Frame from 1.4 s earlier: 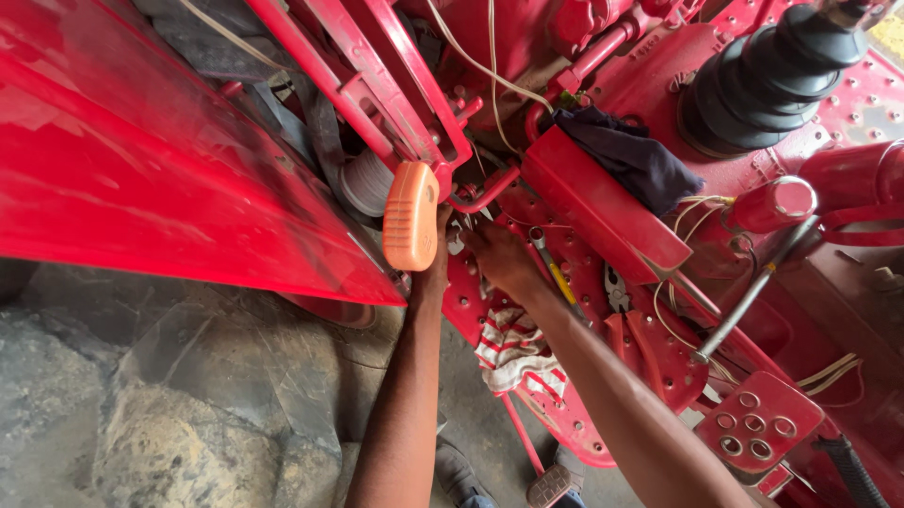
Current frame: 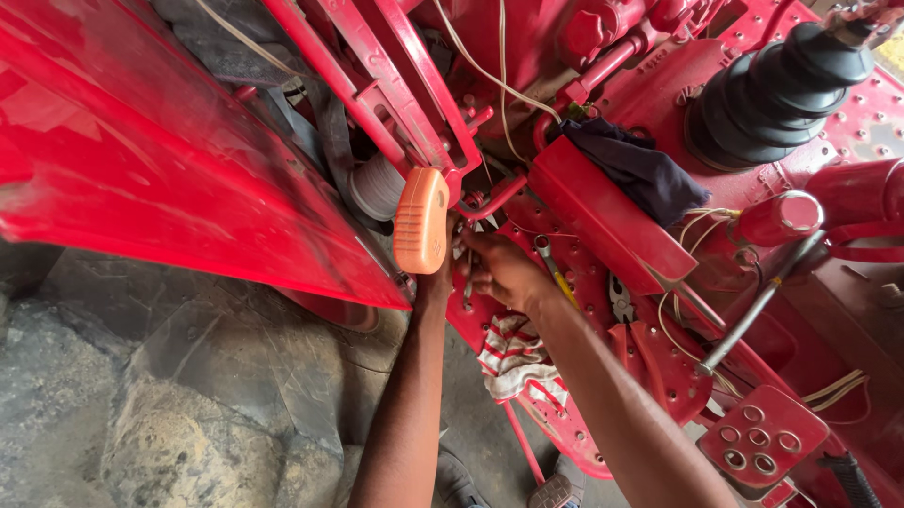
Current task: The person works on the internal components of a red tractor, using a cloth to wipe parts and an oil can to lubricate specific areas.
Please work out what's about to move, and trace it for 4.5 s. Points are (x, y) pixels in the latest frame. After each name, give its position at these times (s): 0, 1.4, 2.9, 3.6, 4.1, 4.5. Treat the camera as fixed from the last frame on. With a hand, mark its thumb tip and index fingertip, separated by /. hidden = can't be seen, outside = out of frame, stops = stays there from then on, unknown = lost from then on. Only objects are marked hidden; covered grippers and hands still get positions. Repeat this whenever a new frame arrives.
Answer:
silver open-ended wrench: (469, 271) (471, 262) (481, 262) (481, 244) (569, 268) (578, 280)
right hand: (470, 230)/(462, 250) (470, 220)/(463, 240) (468, 242)/(467, 254) (484, 240)/(498, 245) (555, 287)/(570, 253) (496, 224)/(486, 227)

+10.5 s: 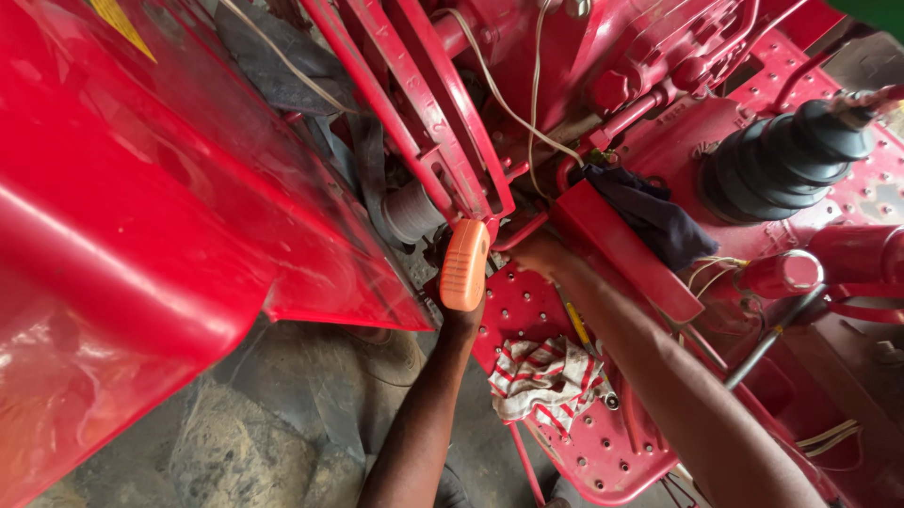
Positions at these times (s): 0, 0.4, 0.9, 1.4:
red and white striped cloth: (545, 381) (545, 381) (545, 381) (565, 378)
right hand: (500, 243)/(498, 242) (491, 242)/(494, 255) (509, 272)/(512, 263) (596, 380)/(598, 367)

